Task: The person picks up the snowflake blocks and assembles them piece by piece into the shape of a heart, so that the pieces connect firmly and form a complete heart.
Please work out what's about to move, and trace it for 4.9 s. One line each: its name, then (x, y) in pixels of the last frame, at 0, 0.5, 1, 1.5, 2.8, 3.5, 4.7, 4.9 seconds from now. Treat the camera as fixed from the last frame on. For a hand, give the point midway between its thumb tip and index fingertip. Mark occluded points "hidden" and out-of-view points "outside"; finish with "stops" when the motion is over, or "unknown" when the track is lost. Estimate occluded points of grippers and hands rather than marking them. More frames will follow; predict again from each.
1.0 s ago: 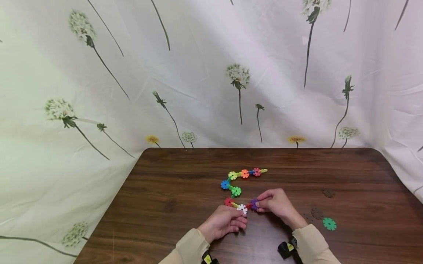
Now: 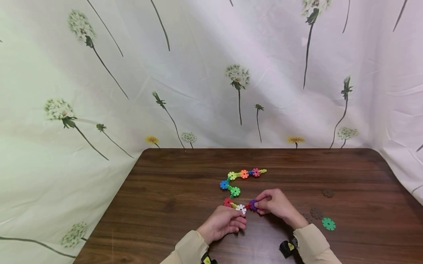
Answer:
brown snowflake block: (307, 218) (307, 218) (307, 218) (307, 218) (307, 216) (271, 202) (262, 204) (262, 204)
right hand: (246, 203) (251, 200) (283, 191) (302, 204) (298, 217) (264, 202) (254, 203) (253, 203)

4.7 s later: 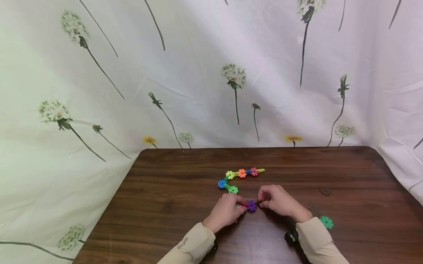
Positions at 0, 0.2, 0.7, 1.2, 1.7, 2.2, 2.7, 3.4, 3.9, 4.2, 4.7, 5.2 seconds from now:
brown snowflake block: (315, 211) (315, 211) (315, 211) (315, 211) (315, 211) (315, 211) (315, 211) (315, 211) (313, 211) (313, 211) (312, 209) (298, 205)
right hand: (251, 202) (251, 203) (251, 204) (251, 204) (250, 205) (249, 205) (269, 196) (303, 209) (306, 212) (306, 212) (305, 209) (290, 200)

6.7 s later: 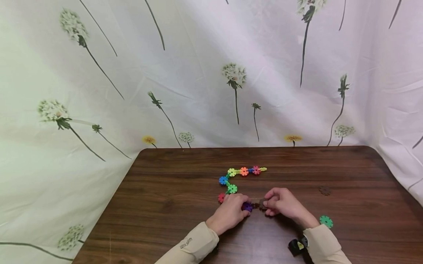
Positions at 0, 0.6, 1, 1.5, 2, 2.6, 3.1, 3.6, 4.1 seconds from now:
right hand: (256, 202) (254, 203) (256, 201) (255, 200) (254, 202) (254, 201) (253, 200) (252, 202) (277, 195)

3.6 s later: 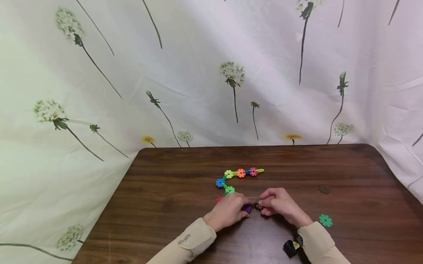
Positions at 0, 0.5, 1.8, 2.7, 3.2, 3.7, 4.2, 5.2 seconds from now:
green snowflake block: (325, 220) (325, 220) (324, 218) (273, 203) (266, 204) stops
right hand: (251, 201) (276, 194) (317, 219) (266, 203) (259, 205) (257, 206) (258, 206) (267, 199)

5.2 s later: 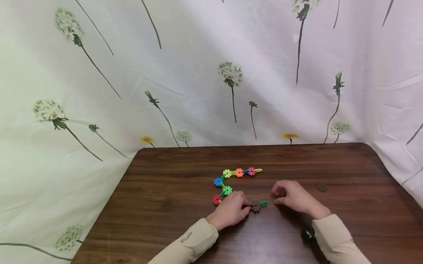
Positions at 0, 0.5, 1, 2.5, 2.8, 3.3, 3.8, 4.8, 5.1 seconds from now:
brown snowflake block: (322, 187) (322, 187) (321, 188) (301, 192) (286, 198) (272, 206) (269, 207) stops
right hand: (265, 197) (314, 182) (313, 185) (292, 188) (278, 193) (264, 200) (262, 202) (259, 203) (258, 203)

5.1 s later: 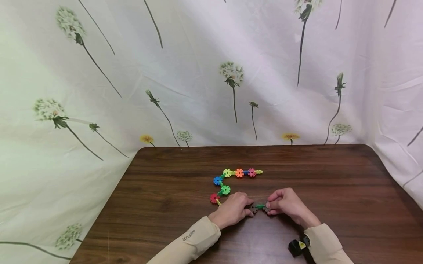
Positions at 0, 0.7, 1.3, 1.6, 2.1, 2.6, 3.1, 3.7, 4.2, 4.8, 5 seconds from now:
multicolored snowflake block chain: (225, 190) (225, 191) (226, 188) (226, 189) (228, 184) (242, 180) (247, 181) stops
purple snowflake block: hidden hidden (239, 210) (238, 209) (236, 205) (236, 195) (237, 191) (237, 191) (237, 190) (236, 187) (236, 187)
brown snowflake block: hidden hidden (245, 208) (244, 207) (243, 205) (241, 200) (241, 198) (241, 198) (240, 198) (239, 195) (239, 194)
brown snowflake block: (252, 210) (253, 209) (252, 209) (252, 209) (249, 209) (246, 206) (244, 205) (243, 205) (242, 205) (240, 200) (240, 200)
green snowflake block: (260, 207) (260, 205) (260, 205) (260, 204) (258, 207) (252, 208) (249, 209) (248, 208) (246, 209) (243, 204) (243, 204)
brown snowflake block: (267, 209) (267, 207) (266, 207) (266, 207) (265, 211) (258, 216) (253, 218) (252, 217) (251, 218) (248, 212) (248, 212)
left hand: (244, 211) (245, 208) (225, 202) (221, 209) (216, 200) (218, 184) (221, 181) (231, 210) (241, 217) (239, 215) (239, 214)
right hand: (258, 203) (257, 201) (253, 176) (242, 170) (245, 177) (256, 190) (256, 199) (254, 200) (250, 207) (246, 205) (246, 204)

